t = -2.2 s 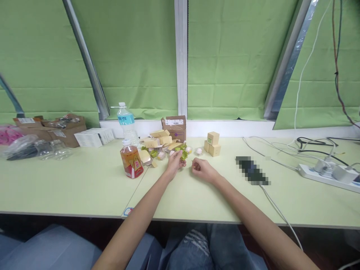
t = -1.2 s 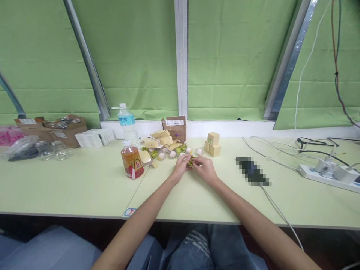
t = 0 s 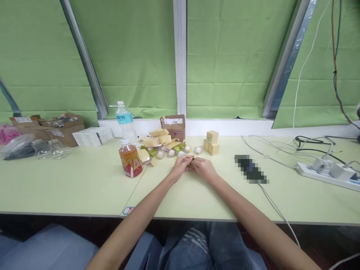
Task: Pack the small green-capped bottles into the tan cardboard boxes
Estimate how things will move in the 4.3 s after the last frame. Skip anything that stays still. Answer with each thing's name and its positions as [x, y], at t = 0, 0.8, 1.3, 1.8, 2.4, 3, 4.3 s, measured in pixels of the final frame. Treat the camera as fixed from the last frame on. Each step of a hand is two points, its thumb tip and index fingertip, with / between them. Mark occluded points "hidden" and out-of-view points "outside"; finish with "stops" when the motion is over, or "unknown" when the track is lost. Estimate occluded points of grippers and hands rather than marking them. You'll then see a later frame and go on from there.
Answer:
left hand: [194, 158]/[195, 158] [195, 158]/[197, 159] [195, 157]/[192, 160] [196, 158]/[194, 162] [195, 165]/[195, 162] [192, 166]/[194, 164] [191, 165]/[194, 164]
right hand: [193, 163]/[191, 168] [193, 165]/[192, 158] [193, 163]/[192, 161] stops

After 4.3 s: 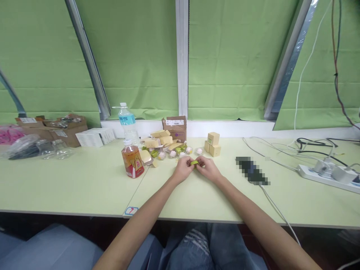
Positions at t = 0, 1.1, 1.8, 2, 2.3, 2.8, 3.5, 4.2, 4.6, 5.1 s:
small green plastic cap piece: [194, 162] [201, 161] [207, 157] [207, 157] [207, 157] [207, 157] [200, 155] stops
small round pinkish-white bottle: [182, 154] [182, 154] [189, 158] [190, 159] [195, 163] [194, 159] [194, 155] stops
left hand: [193, 166]/[195, 165] [196, 163]/[200, 158] [184, 160]/[189, 157] [189, 163]/[194, 157] [200, 170]/[195, 162] [202, 163]/[198, 156] [198, 156]/[194, 151] stops
right hand: [197, 166]/[195, 164] [200, 155]/[203, 160] [207, 156]/[204, 156] [208, 156]/[204, 156] [208, 157]/[205, 156] [208, 154]/[205, 155] [201, 151]/[200, 152] [198, 156]/[196, 150] [197, 159]/[196, 150] [197, 160]/[197, 151]

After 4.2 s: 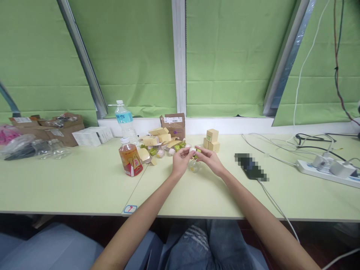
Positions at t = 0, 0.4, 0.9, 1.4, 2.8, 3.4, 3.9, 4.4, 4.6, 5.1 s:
left hand: [195, 151]/[192, 149] [195, 151]/[192, 148] [196, 152]/[194, 149] [197, 155]/[197, 150] [197, 157]/[198, 150] [197, 158]/[199, 154] [197, 157]/[196, 149] [194, 153]/[193, 150] [196, 154]/[194, 150] [196, 156]/[196, 152]
right hand: [196, 154]/[194, 147] [196, 157]/[195, 147] [196, 157]/[195, 148] [198, 152]/[196, 149] [199, 153]/[197, 156] [198, 154]/[194, 151] [196, 154]/[194, 147] [194, 157]/[194, 148] [194, 159]/[193, 149] [194, 157]/[190, 151]

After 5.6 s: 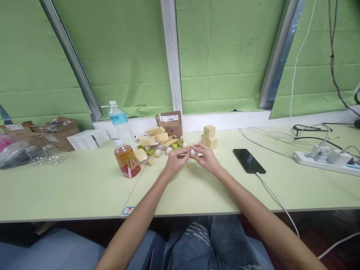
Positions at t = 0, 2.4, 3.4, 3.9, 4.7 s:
small green plastic cap piece: hidden [201, 148] [193, 150] [194, 155] [195, 157]
left hand: [191, 153]/[192, 149] [165, 161]/[163, 155] [196, 156]/[191, 148] [198, 161]/[194, 156] [197, 161]/[197, 157]
right hand: [191, 155]/[187, 148] [194, 154]/[196, 145] [192, 166]/[194, 148] [193, 166]/[193, 149] [193, 165]/[190, 158]

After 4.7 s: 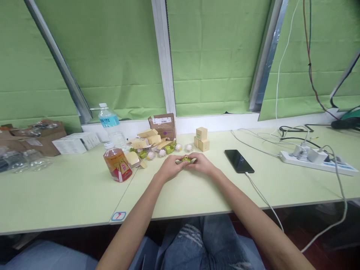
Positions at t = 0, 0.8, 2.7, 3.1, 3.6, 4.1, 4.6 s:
small tan cardboard box: [132, 158] [133, 155] [179, 148] [169, 144] [178, 148] [168, 148] [171, 148]
left hand: [189, 163]/[189, 159] [148, 157]/[149, 149] [182, 150]/[177, 141] [180, 151]/[177, 143] [167, 144]/[164, 146] [176, 149]/[172, 148] [176, 149]/[174, 148]
right hand: [185, 167]/[182, 160] [189, 160]/[189, 150] [183, 156]/[184, 146] [181, 164]/[180, 148] [185, 152]/[187, 152] [177, 161]/[179, 161] [179, 159]/[184, 153]

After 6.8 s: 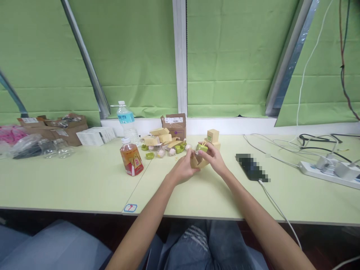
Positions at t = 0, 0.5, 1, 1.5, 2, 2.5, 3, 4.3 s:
small green plastic cap piece: [202, 149] [198, 156] hidden hidden hidden hidden hidden hidden
small tan cardboard box: [197, 160] [194, 158] [194, 158] [195, 159] [198, 158] [199, 160] [199, 162] [217, 153]
left hand: [200, 170]/[196, 158] [200, 169]/[193, 156] [199, 169]/[194, 153] [200, 165]/[193, 158] [202, 165]/[197, 151] [200, 167]/[201, 154] [200, 168]/[202, 155] [198, 159]/[197, 156]
right hand: [199, 152]/[198, 144] [197, 156]/[195, 152] [199, 156]/[200, 155] [200, 151]/[198, 159] [201, 150]/[202, 157] [199, 152]/[204, 155] [198, 153]/[200, 156] [214, 156]/[219, 151]

